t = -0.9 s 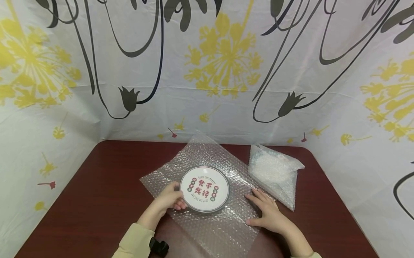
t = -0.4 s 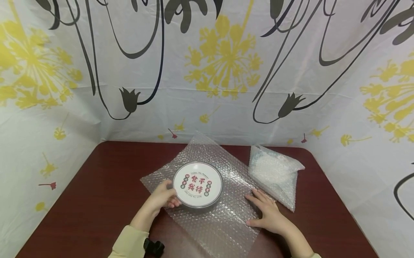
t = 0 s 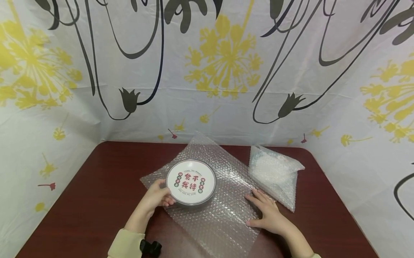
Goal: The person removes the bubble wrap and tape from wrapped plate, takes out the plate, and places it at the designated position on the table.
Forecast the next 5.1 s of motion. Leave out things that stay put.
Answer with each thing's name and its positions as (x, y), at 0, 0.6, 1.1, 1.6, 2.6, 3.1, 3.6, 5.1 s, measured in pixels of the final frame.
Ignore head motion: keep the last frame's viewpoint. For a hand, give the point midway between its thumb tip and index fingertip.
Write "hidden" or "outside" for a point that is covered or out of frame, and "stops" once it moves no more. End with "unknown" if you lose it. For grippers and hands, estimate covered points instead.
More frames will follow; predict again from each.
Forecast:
white plate with red characters: (191, 182) (178, 173) (162, 167) (147, 165) (131, 168) (128, 169) (127, 169) (126, 166)
left hand: (173, 188) (161, 181) (146, 178) (132, 179) (124, 184) (121, 186) (120, 184) (120, 182)

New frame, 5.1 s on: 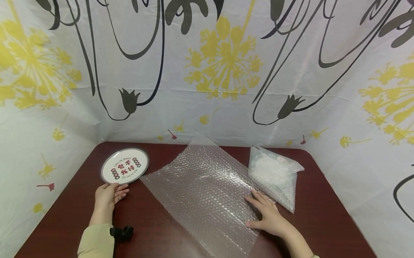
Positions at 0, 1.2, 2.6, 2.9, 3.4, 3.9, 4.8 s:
left hand: (120, 183) (140, 171) (210, 161) (224, 160) (236, 158) (244, 157) (254, 157)
right hand: (248, 210) (249, 209) (297, 179) (303, 178) (311, 177) (316, 181) (304, 180)

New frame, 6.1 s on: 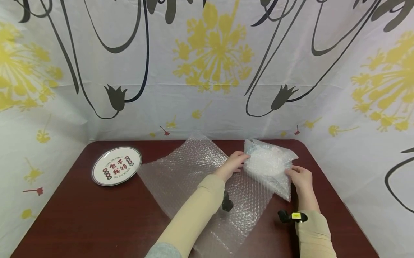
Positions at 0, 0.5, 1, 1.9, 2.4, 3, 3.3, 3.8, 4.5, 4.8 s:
bubble-wrapped plate with teal rim: (268, 162) (270, 159) (272, 156) (271, 154) (268, 156) (263, 158) (258, 159) (248, 163) (230, 166) (223, 169)
left hand: (251, 154) (252, 152) (251, 149) (253, 151) (251, 154) (245, 157) (240, 159) (228, 162) (211, 167) (204, 171)
right hand: (292, 169) (295, 165) (298, 161) (301, 157) (298, 158) (294, 160) (289, 161) (278, 165) (259, 168) (252, 171)

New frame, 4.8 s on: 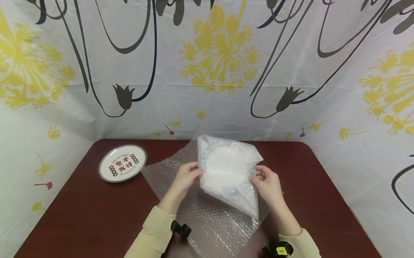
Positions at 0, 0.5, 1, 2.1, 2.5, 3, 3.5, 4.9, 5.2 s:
bubble-wrapped plate with teal rim: (226, 168) (218, 173) (213, 178) (211, 182) stops
left hand: (208, 170) (199, 175) (194, 179) (193, 185) (192, 187) (190, 189) (191, 188) stops
right hand: (255, 172) (246, 175) (240, 178) (236, 182) (235, 181) (230, 186) (229, 187) (229, 191) (229, 192)

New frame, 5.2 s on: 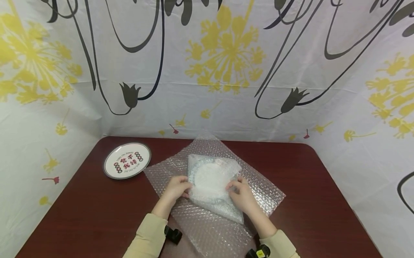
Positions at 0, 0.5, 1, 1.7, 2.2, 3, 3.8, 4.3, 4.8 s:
left hand: (196, 185) (196, 186) (196, 186) (195, 186) (194, 177) (206, 187) (197, 177) (191, 174) (189, 181)
right hand: (232, 192) (231, 191) (231, 191) (231, 189) (232, 186) (235, 183) (236, 183) (236, 185) (233, 185)

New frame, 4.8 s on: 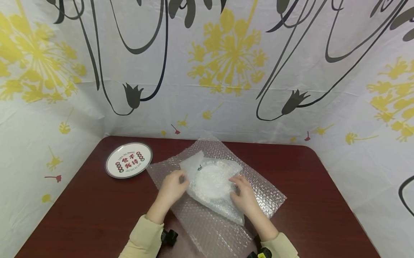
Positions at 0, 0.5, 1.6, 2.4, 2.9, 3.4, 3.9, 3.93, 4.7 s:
left hand: (190, 181) (183, 188) (177, 194) (171, 200) (169, 204) (169, 206) (175, 199) (176, 198) (182, 188)
right hand: (234, 187) (235, 182) (237, 166) (233, 163) (234, 162) (234, 165) (234, 170) (234, 171) (230, 188)

